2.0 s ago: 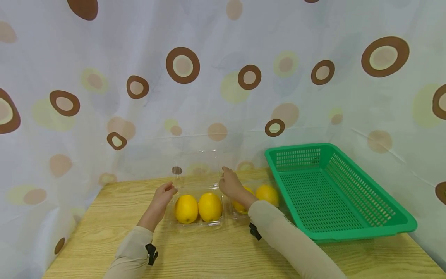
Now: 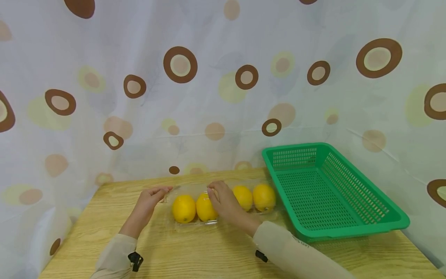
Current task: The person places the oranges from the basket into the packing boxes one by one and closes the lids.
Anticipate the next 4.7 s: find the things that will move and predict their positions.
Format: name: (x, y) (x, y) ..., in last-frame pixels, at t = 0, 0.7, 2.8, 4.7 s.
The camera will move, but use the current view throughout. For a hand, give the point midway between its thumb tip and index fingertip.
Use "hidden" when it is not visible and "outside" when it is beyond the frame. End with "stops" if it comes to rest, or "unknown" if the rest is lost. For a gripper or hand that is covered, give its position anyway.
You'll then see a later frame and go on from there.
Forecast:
left hand: (177, 186) (180, 196) (177, 221) (174, 219)
right hand: (213, 187) (218, 198) (229, 220) (222, 221)

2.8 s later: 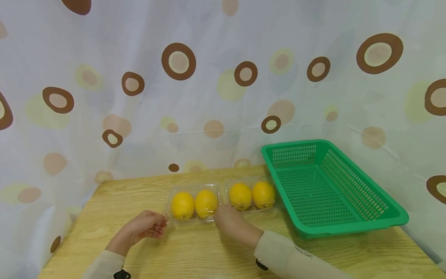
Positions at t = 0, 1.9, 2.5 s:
left hand: (176, 218) (174, 216) (179, 205)
right hand: (228, 217) (222, 218) (217, 210)

